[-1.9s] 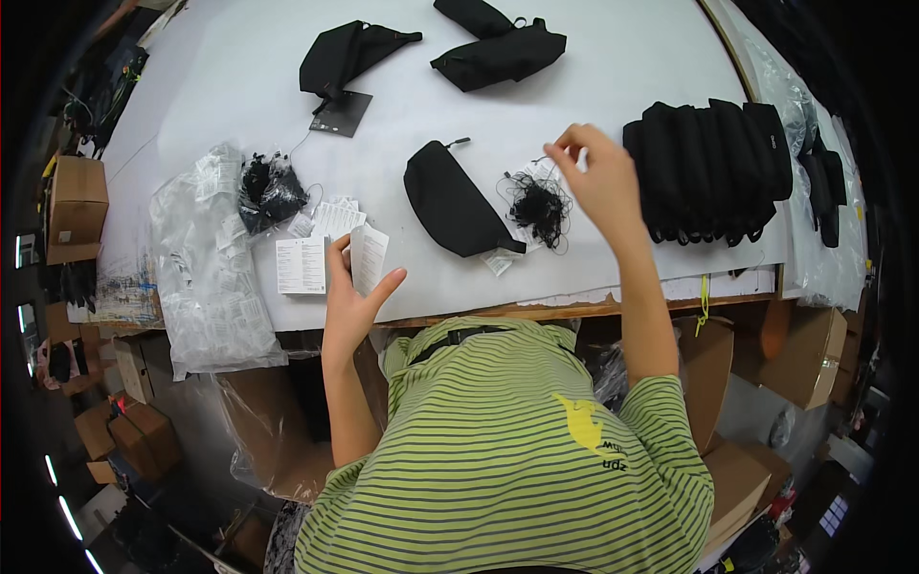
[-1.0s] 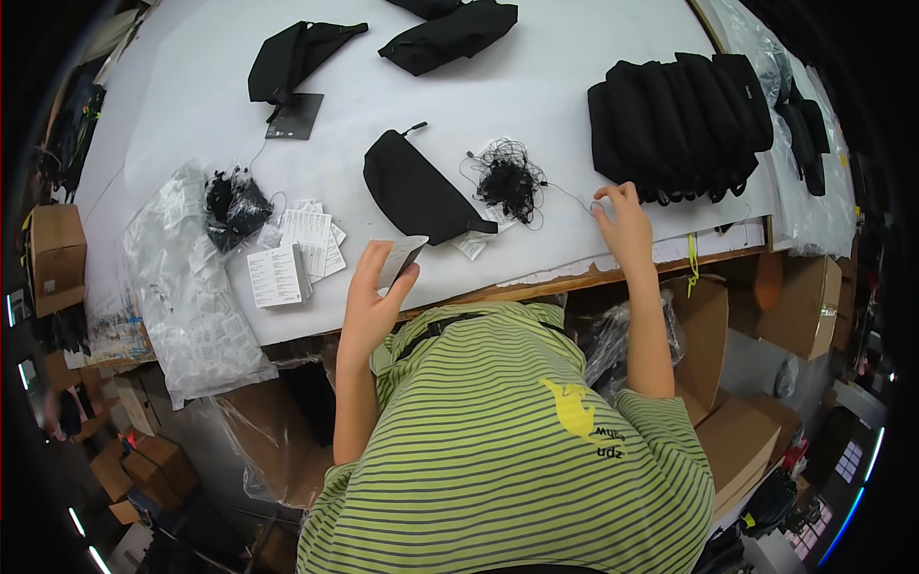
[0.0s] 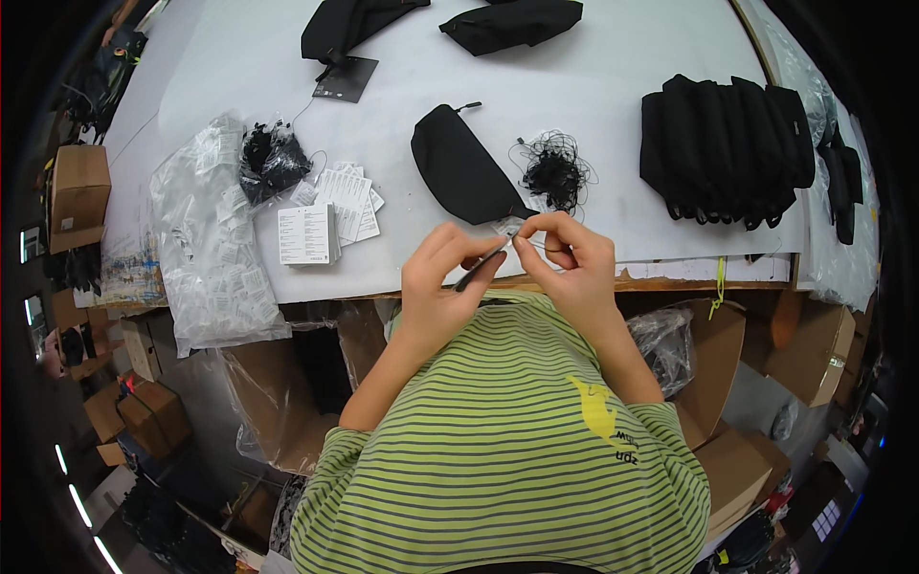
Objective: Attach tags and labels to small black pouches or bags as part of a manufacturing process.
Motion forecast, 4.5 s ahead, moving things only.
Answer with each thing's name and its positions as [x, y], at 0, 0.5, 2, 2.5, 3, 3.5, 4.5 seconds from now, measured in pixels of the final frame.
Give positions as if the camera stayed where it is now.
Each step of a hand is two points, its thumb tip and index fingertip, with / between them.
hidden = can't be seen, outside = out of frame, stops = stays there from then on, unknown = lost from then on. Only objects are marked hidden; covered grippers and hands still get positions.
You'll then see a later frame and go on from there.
folded hang tag: [481, 264] [495, 300] [463, 268] [492, 233] [494, 223] [502, 236] [526, 228]
black tag string: [515, 237] [514, 257] [460, 243] [490, 250] [497, 243] [497, 254] [515, 253]
left hand: [498, 261]/[489, 246] [492, 242]/[507, 248] [400, 247]/[397, 243] [480, 255]/[476, 257] [489, 249]/[484, 251] [396, 537]/[432, 552] [218, 564]/[230, 567]
right hand: [519, 244]/[526, 235] [523, 265]/[528, 256] [505, 240]/[505, 228] [514, 234]/[514, 228] [503, 239]/[508, 242] [505, 247]/[517, 253] [519, 243]/[529, 252]

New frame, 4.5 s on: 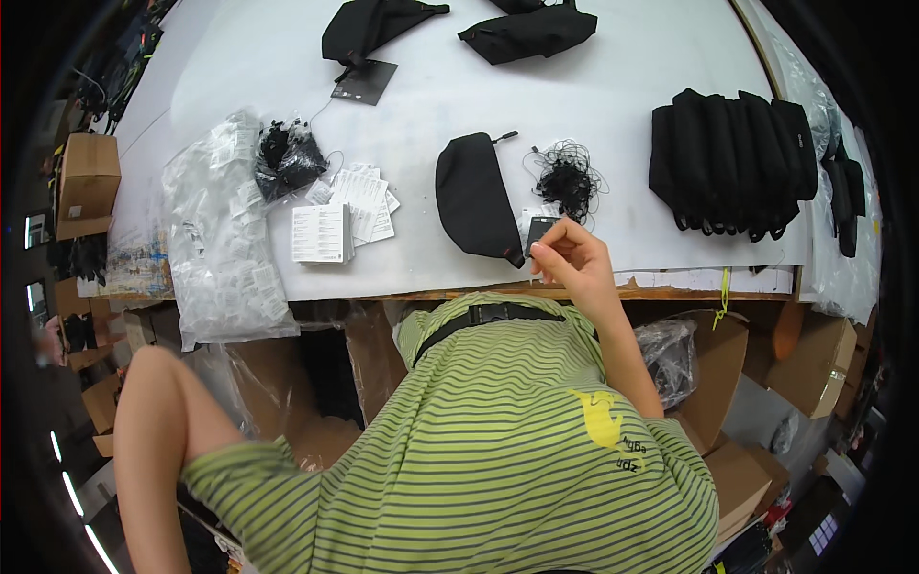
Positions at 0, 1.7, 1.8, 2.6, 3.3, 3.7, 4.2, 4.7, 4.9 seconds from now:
folded hang tag: [540, 234] [562, 273] [558, 286] [616, 230] [588, 210] [585, 209] hidden hidden hidden
black tag string: [528, 258] hidden hidden [555, 242] [563, 273] hidden hidden hidden hidden
black zip pouch: [475, 197] [490, 312] [490, 314] [472, 321] [484, 336] [488, 330] [507, 275] [516, 297] [507, 305]
left hand: [211, 555]/[224, 559] [450, 314]/[451, 293] [448, 326]/[448, 305] [438, 343]/[434, 333] [455, 369]/[452, 354] [461, 360]/[457, 345] [498, 302]/[499, 285] [499, 242]/[503, 230] [530, 230]/[530, 199]
right hand: [533, 249]/[542, 258] [559, 304]/[538, 255] [561, 318]/[538, 267] [627, 233]/[607, 229] [601, 190]/[589, 225] [607, 186]/[587, 212] [522, 280]/[556, 274] [549, 353]/[570, 332] [551, 357]/[575, 346]

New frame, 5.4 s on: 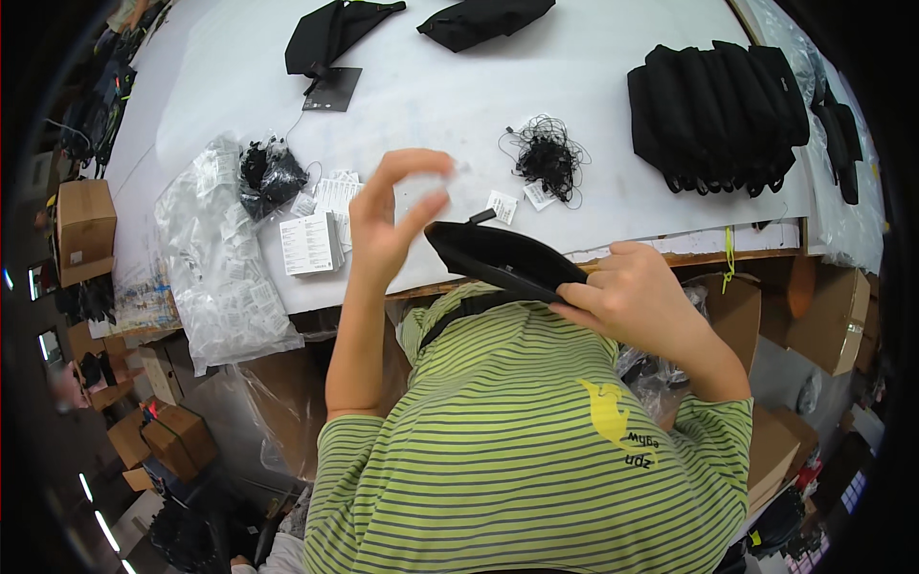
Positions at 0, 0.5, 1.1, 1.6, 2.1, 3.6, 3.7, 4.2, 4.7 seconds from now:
black zip pouch: [505, 261] [466, 204] [511, 232] [447, 190] [471, 200] [551, 214] [623, 141] [794, 101] [789, 92]
left hand: [462, 202]/[455, 174] [435, 242]/[442, 196] [513, 236]/[510, 215] [435, 181]/[449, 171] [340, 167]/[396, 146] [399, 210]/[406, 192] [355, 210]/[357, 191] [316, 241]/[276, 237] [294, 245]/[271, 247]
right hand: [567, 310]/[581, 300] [534, 272]/[553, 256] [556, 174]/[563, 150] [528, 279]/[532, 268] [527, 261]/[534, 216] [617, 207]/[607, 183] [686, 163]/[684, 137] [794, 112]/[805, 92] [568, 149]/[573, 145]

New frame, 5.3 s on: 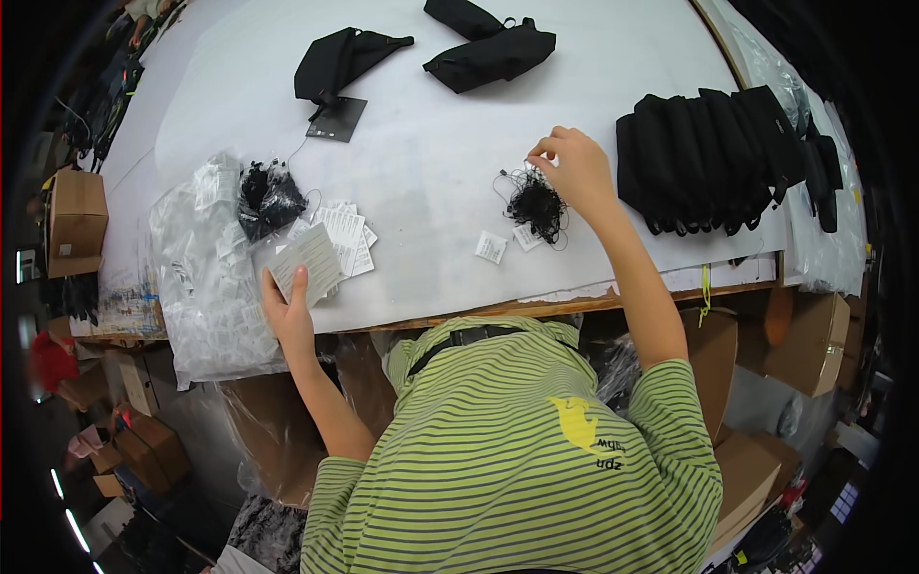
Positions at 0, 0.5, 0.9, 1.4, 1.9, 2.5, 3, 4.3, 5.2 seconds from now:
folded hang tag: [303, 264] [367, 248] [410, 251] [414, 260] [438, 260] [479, 274] [473, 273] [464, 306] [480, 262]
black tag string: [524, 166] [533, 145] [545, 157] [586, 255] [578, 257] [508, 256] [502, 251] [486, 276] [505, 232]
left hand: [297, 264]/[287, 258] [354, 249]/[344, 232] [400, 234]/[396, 224] [436, 251]/[424, 239] [467, 272]/[442, 244] [488, 274]/[491, 253] [485, 274]/[488, 251] [451, 254]/[474, 261] [490, 266]/[491, 247]
right hand: [535, 159]/[541, 159] [546, 138]/[553, 145] [557, 145]/[558, 152] [603, 249]/[608, 248] [581, 262]/[584, 255] [514, 265]/[521, 260] [505, 260]/[515, 260] [492, 280]/[500, 274] [515, 206]/[514, 224]

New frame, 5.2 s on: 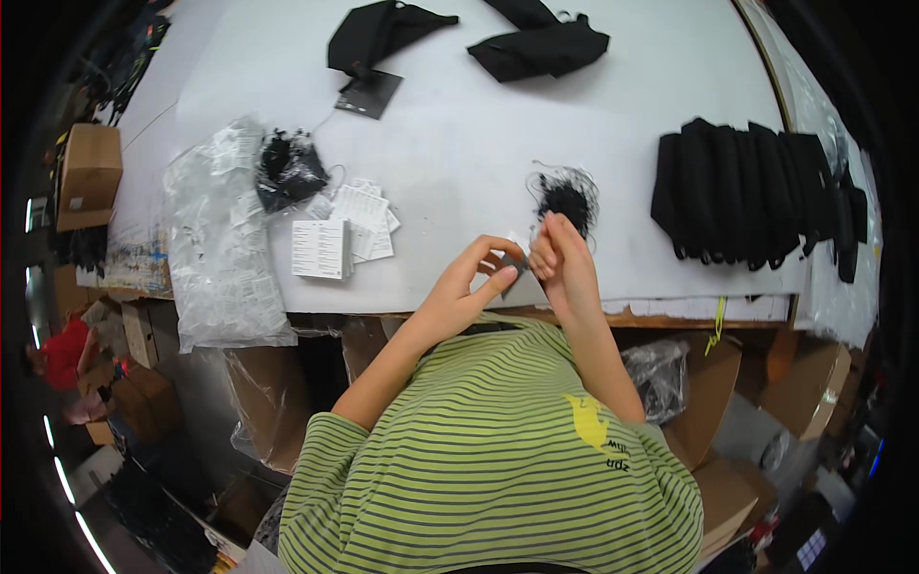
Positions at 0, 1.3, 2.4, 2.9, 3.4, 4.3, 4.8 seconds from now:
folded hang tag: [507, 273] [491, 306] [491, 304] [497, 321] [499, 325] [539, 260] [526, 273]
black tag string: [534, 241] [513, 282] [519, 285] [523, 294] [518, 292] [549, 276] [535, 278]
black zip pouch: [359, 39] [359, 39] [359, 39] [359, 39] [359, 39] [375, 36] [467, 179]
black zip pouch: [414, 24] [414, 24] [414, 24] [414, 24] [414, 24] [424, 29] [505, 222]
left hand: [514, 274]/[518, 255] [502, 284]/[505, 264] [502, 297]/[507, 284] [488, 278]/[512, 295] [509, 298]/[507, 298] [385, 54]/[358, 55] [426, 182]/[422, 168]
right hand: [548, 216]/[544, 234] [519, 286]/[526, 288] [519, 295]/[523, 289] [526, 299]/[533, 294] [519, 297]/[523, 287] [549, 276]/[552, 281] [535, 280]/[539, 283]

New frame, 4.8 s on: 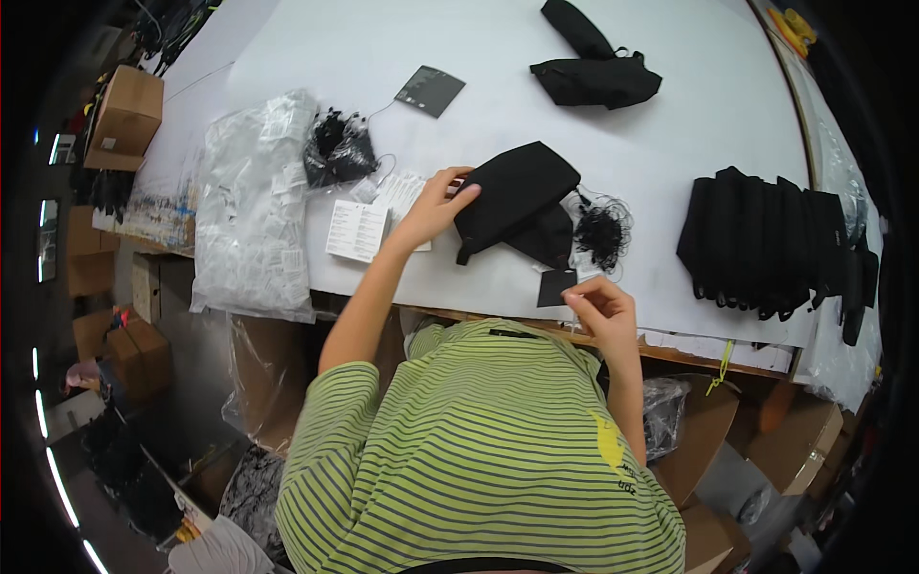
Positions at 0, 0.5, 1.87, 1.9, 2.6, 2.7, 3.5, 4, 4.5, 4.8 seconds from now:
folded hang tag: [557, 288] [543, 274] [520, 290] [512, 291] [518, 311] [512, 307] [533, 307] [533, 306] [532, 292] [539, 306]
black tag string: [564, 294] [529, 277] [514, 273] [517, 273] [514, 291] [515, 291] [526, 290] [525, 291] [525, 284] [534, 297]
left hand: [472, 188]/[468, 173] [469, 275]/[462, 267] [491, 263]/[490, 258] [484, 258]/[482, 253] [492, 283]/[498, 285] [489, 281]/[496, 284] [516, 296]/[513, 299] [514, 293]/[510, 299] [514, 289]/[508, 292] [526, 303]/[519, 302]
right hand: [565, 296]/[567, 300] [535, 285]/[538, 285] [533, 290]/[537, 278] [540, 289]/[546, 277] [536, 299]/[539, 290] [532, 300]/[535, 291] [530, 294]/[533, 293] [531, 293]/[532, 292] [527, 287]/[530, 289] [535, 299]/[540, 302]

